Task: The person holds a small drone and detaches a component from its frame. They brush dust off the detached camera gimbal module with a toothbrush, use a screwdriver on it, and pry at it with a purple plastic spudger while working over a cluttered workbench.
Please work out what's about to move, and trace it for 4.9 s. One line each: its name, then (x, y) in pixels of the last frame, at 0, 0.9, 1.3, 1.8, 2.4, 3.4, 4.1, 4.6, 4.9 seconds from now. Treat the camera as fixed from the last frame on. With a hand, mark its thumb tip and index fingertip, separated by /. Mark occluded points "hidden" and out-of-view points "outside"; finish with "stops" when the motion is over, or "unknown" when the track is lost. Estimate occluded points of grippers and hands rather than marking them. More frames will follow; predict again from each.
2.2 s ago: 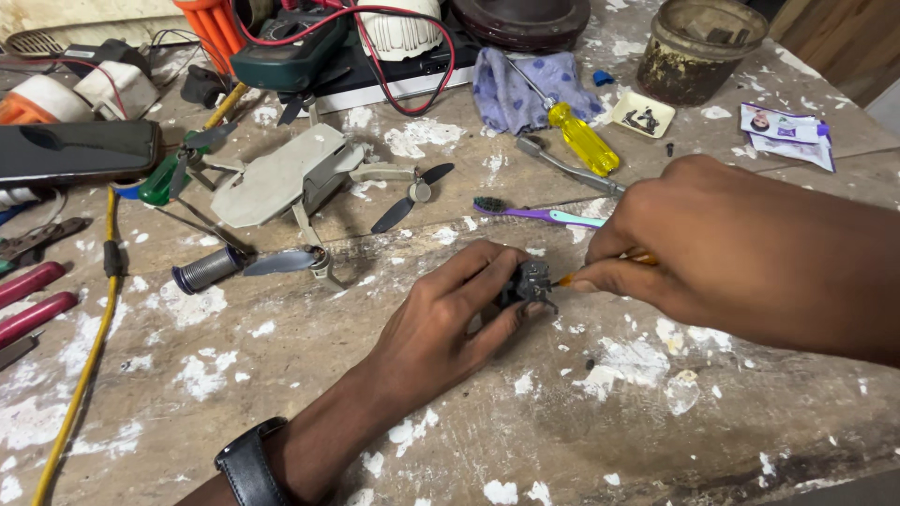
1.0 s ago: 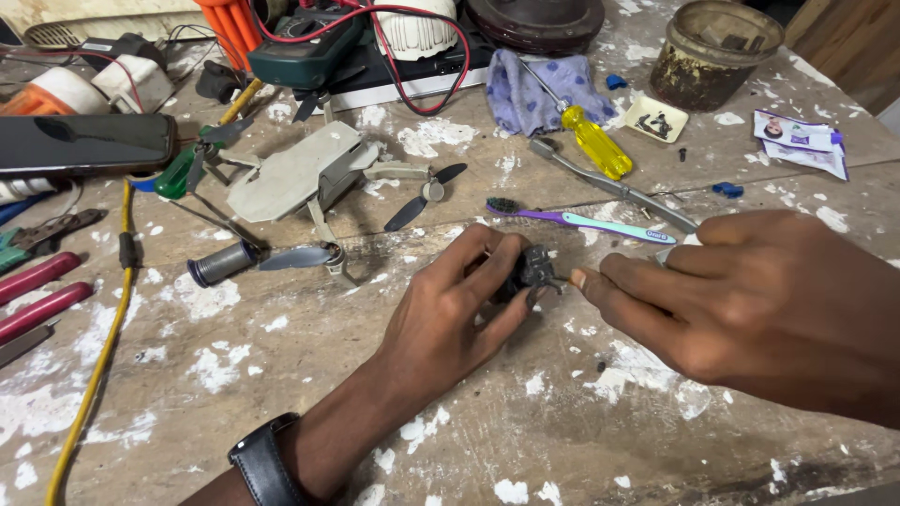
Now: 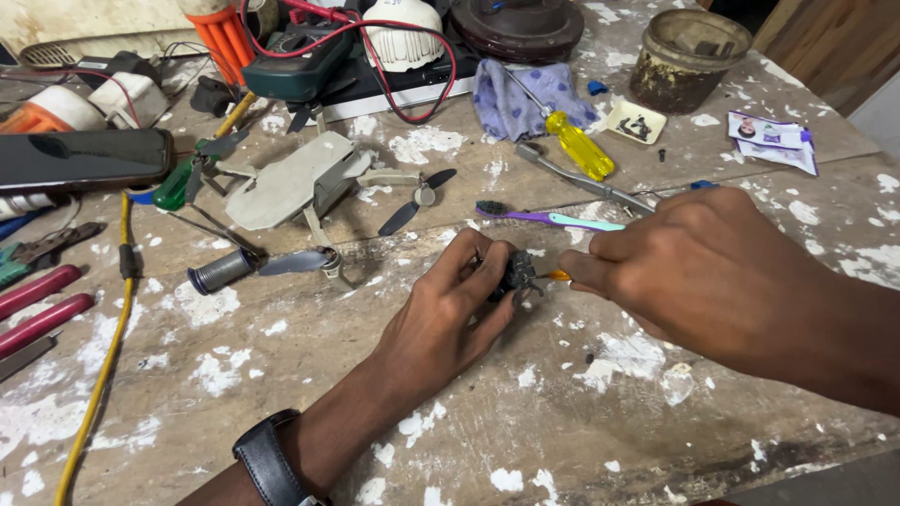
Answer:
black camera gimbal module: (516, 274) (516, 273) (513, 269) (506, 275) (499, 274) stops
orange precision screwdriver: (562, 275) (605, 272) (600, 261) (581, 263) (540, 268) (589, 267) (557, 267) (541, 267) (534, 269)
left hand: (512, 308)/(511, 248) (513, 297)/(513, 247) (508, 298)/(505, 242) (505, 299)/(502, 254) (497, 298)/(495, 253) (498, 291)/(492, 243) (501, 300)/(498, 254) stops
right hand: (604, 276)/(554, 246) (589, 302)/(565, 272) (559, 279)/(556, 215) (575, 286)/(597, 280) (606, 269)/(565, 244) (656, 310)/(567, 276) (565, 293)/(578, 268) (618, 276)/(568, 250) (598, 276)/(582, 265)

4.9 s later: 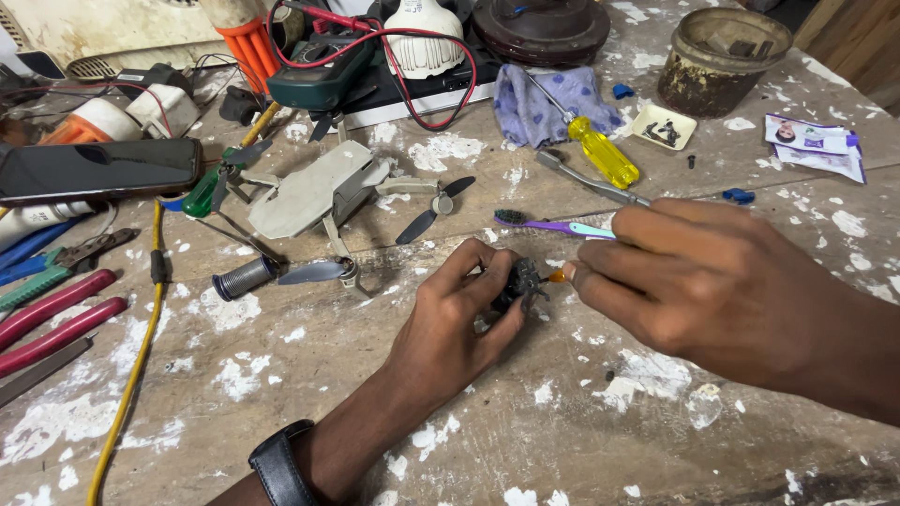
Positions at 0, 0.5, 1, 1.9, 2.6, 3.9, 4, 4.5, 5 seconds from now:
orange precision screwdriver: (558, 275) (593, 263) (557, 279) (556, 260) (576, 268) (569, 262) (560, 264) (553, 262) (563, 255)
left hand: (518, 305)/(516, 258) (518, 304)/(515, 255) (520, 305)/(518, 257) (510, 292)/(507, 243) (512, 293)/(509, 245) (505, 295)/(504, 247) (506, 300)/(501, 248) (508, 288)/(507, 241) (505, 295)/(503, 245)
right hand: (625, 284)/(609, 273) (680, 280)/(637, 237) (656, 281)/(608, 262) (627, 255)/(603, 248) (626, 304)/(605, 269) (623, 264)/(589, 234) (611, 260)/(600, 231) (608, 255)/(552, 219) (625, 263)/(601, 245)

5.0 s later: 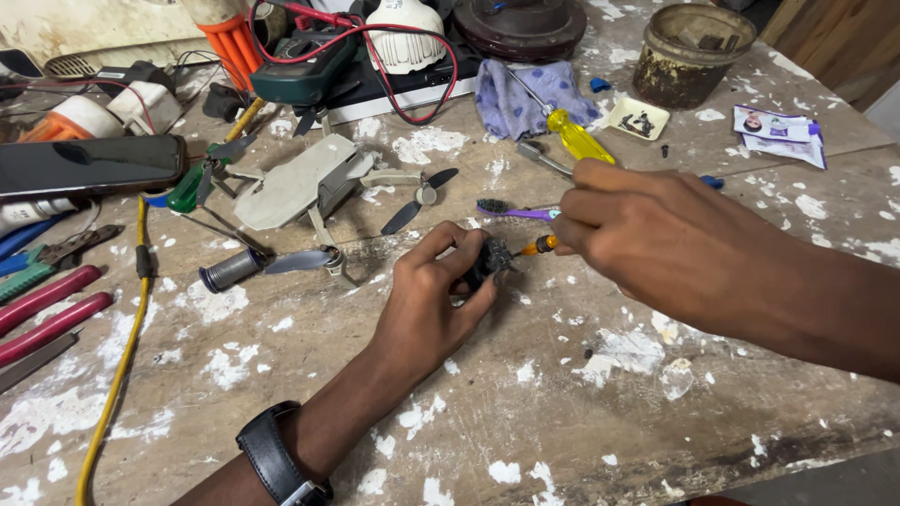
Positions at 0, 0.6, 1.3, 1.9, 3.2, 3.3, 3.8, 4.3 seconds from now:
orange precision screwdriver: (546, 243) (537, 247) (530, 250) (539, 254) (553, 246) (556, 244) (546, 247) (587, 224)
right hand: (604, 249)/(582, 233) (599, 231)/(570, 232) (613, 253)/(546, 209) (609, 250)/(568, 227) (614, 262)/(555, 218) (636, 244)/(600, 218) (625, 246)/(570, 223) (625, 246)/(549, 220)

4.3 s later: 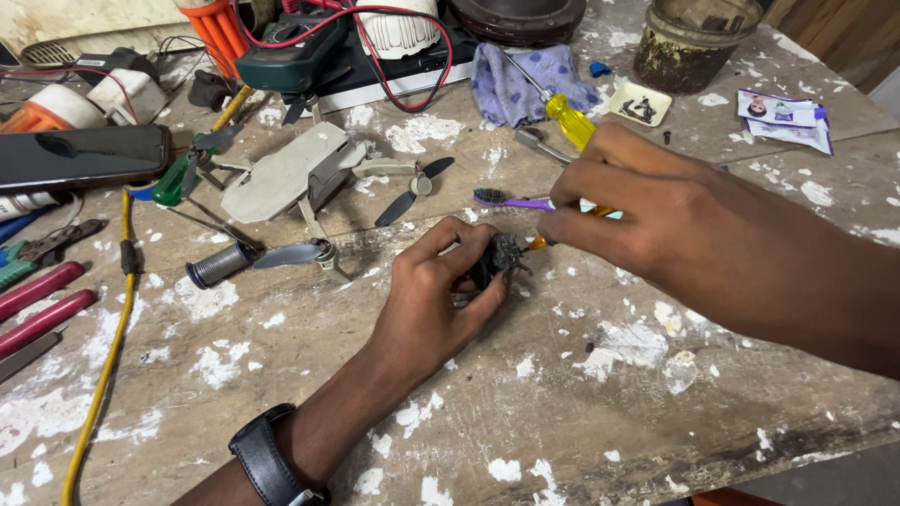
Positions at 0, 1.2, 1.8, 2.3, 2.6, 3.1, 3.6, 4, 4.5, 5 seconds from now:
black camera gimbal module: (499, 256) (498, 258) (500, 283) (511, 281) (519, 283) (517, 275) (515, 280) (511, 283) (507, 278) (504, 274)
orange precision screwdriver: (588, 215) (588, 213) (554, 259) (543, 255) (539, 252) (537, 241) (531, 248) (535, 252) (534, 252) (523, 230)
left hand: (496, 276)/(494, 227) (499, 278)/(503, 229) (511, 304)/(507, 263) (523, 307)/(516, 251) (525, 312)/(514, 246) (522, 308)/(523, 253) (518, 310)/(524, 242) (516, 312)/(519, 242) (509, 307)/(515, 237) (502, 299)/(516, 248)
right hand: (626, 237)/(548, 211) (604, 231)/(589, 186) (516, 289)/(522, 288) (521, 280)/(535, 293) (527, 279)/(548, 302) (538, 267)/(552, 309) (541, 258)/(543, 289) (539, 274)/(538, 281) (537, 276)/(534, 280) (541, 255)/(524, 262)

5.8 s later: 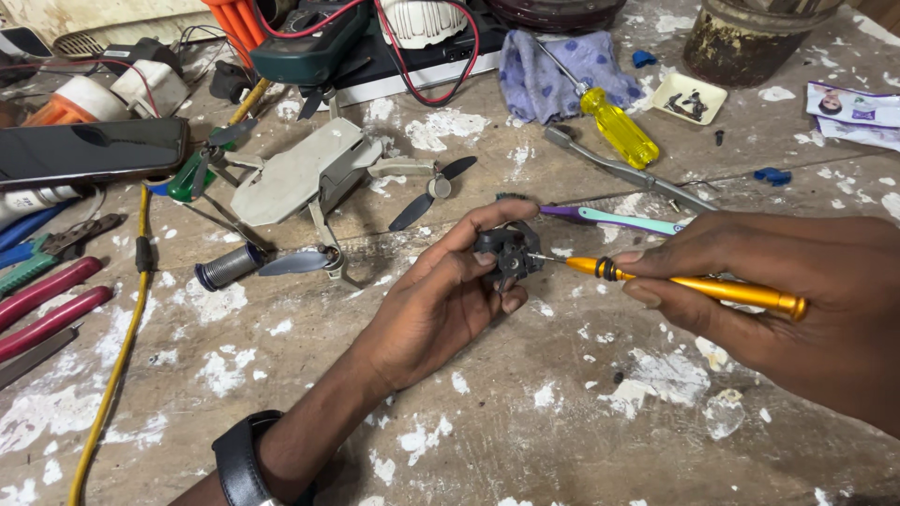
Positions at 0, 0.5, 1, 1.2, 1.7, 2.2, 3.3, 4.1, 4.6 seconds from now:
black camera gimbal module: (509, 253) (513, 257) (517, 260) (514, 259) (516, 264) (519, 269) (522, 260) (523, 261) (497, 254)
orange precision screwdriver: (678, 282) (653, 301) (650, 306) (650, 306) (581, 310) (580, 314) (625, 333) (635, 323) (632, 210)
left hand: (489, 260)/(533, 211) (490, 258)/(535, 215) (492, 263)/(539, 218) (492, 263)/(539, 219) (496, 269)/(540, 223) (504, 275)/(541, 232) (506, 256)/(541, 213) (503, 255)/(542, 213) (459, 216)/(518, 229)
right hand: (651, 307)/(641, 278) (633, 326)/(615, 290) (633, 338)/(620, 302) (633, 338)/(618, 299) (647, 371)/(602, 319) (607, 365)/(609, 318) (625, 359)/(647, 321) (632, 333)/(679, 337) (648, 217)/(627, 223)

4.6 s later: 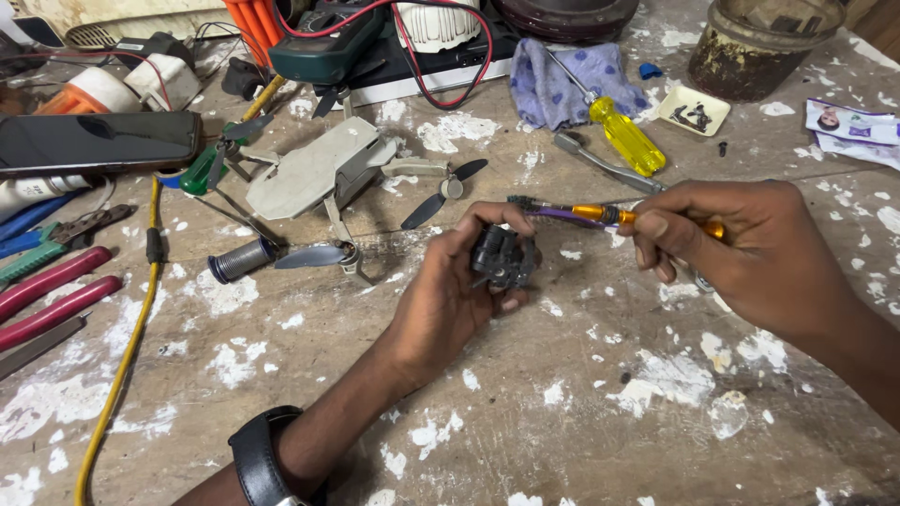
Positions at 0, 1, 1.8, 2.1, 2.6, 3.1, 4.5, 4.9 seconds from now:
black camera gimbal module: (503, 257) (473, 250) (482, 258) (481, 259) (485, 262) (481, 257) (488, 264) (501, 265)
orange precision screwdriver: (636, 219) (605, 254) (620, 258) (619, 258) (625, 260) (627, 256) (626, 246) (624, 248)
left hand: (468, 219)/(525, 233) (520, 257)/(515, 240) (510, 246)/(528, 245) (509, 245)/(525, 247) (510, 248)/(528, 249) (508, 245)/(525, 247) (514, 252)/(529, 251) (498, 235)/(528, 231)
right hand: (652, 226)/(630, 231) (626, 250)/(603, 277) (636, 231)/(619, 287) (635, 230)/(620, 290) (642, 226)/(631, 290) (649, 222)/(635, 286) (646, 236)/(623, 249) (646, 227)/(612, 256)

